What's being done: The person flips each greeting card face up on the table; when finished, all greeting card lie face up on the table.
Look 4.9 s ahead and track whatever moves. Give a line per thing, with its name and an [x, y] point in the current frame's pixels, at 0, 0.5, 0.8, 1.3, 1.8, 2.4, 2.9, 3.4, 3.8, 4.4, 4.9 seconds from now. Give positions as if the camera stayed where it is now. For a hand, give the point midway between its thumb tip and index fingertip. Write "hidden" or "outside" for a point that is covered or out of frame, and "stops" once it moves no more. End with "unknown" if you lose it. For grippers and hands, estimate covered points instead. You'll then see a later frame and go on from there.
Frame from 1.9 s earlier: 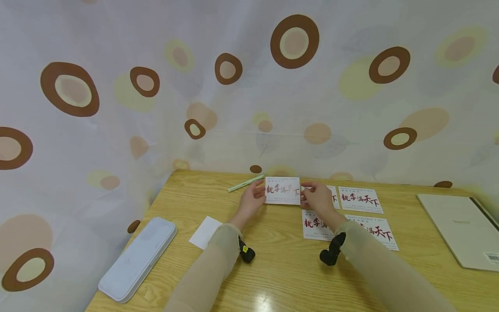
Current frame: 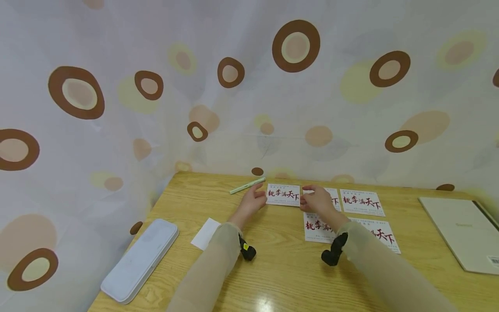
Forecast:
left hand: [270, 188] [266, 189] [264, 189] [262, 190] [254, 194] [239, 201] [229, 204] [221, 208] [215, 213] [211, 219] [212, 222]
right hand: [307, 190] [307, 190] [304, 190] [299, 193] [289, 195] [277, 203] [266, 210] [255, 217] [251, 219] [245, 226] [242, 232]

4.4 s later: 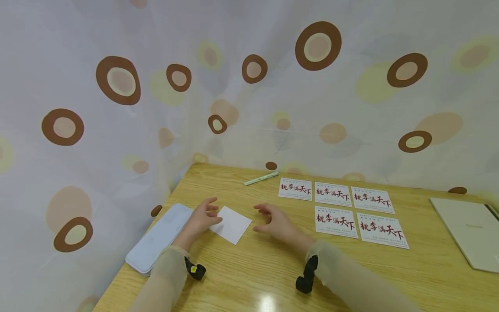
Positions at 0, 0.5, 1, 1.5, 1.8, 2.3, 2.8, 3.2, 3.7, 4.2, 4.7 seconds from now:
white greeting card with red calligraphy: [231, 224] [231, 224] [231, 224] [232, 226] [234, 226] [239, 226] [241, 227] [241, 226] [239, 224] [240, 222] [242, 220]
left hand: [226, 207] [228, 209] [229, 212] [232, 219] [233, 219] [238, 218] [240, 217] [236, 211] stops
right hand: [258, 215] [255, 221] [254, 223] [254, 225] [254, 225] [254, 225] [254, 224] [255, 223] [256, 221] [258, 219] [261, 217]

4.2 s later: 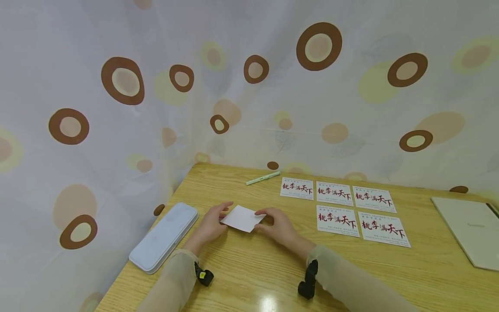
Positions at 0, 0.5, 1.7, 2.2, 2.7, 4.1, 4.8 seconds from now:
white greeting card with red calligraphy: [242, 218] [244, 217] [243, 212] [246, 213] [249, 210] stops
left hand: [236, 212] [236, 210] [237, 211] [238, 207] [239, 202] stops
right hand: [260, 218] [263, 216] [265, 214] [266, 212] [268, 210] [273, 204] [274, 205]

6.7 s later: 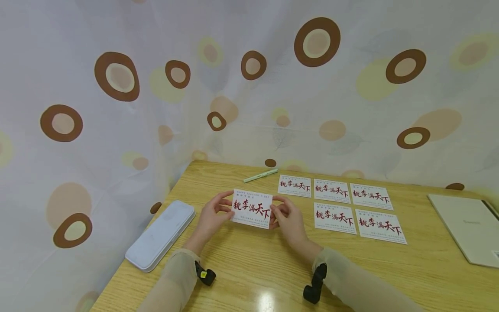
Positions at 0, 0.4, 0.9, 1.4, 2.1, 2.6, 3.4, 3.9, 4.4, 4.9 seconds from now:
white greeting card with red calligraphy: [252, 209] [254, 209] [256, 210] [258, 212] [262, 211] [266, 210] [274, 211] [279, 210] [283, 210] [288, 210]
left hand: [240, 200] [243, 200] [245, 202] [247, 204] [251, 205] [255, 205] [262, 205] [267, 205] [271, 204] [275, 205]
right hand: [275, 200] [278, 198] [280, 202] [280, 208] [284, 211] [287, 211] [295, 211] [299, 211] [303, 210] [308, 209]

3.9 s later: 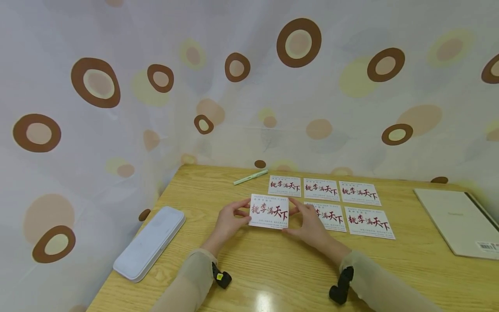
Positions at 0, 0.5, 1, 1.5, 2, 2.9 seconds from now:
white greeting card with red calligraphy: [269, 211] [273, 211] [278, 210] [281, 209] stops
left hand: [257, 206] [261, 206] [266, 206] [268, 206] [272, 207] [273, 206]
right hand: [290, 211] [294, 210] [298, 209] stops

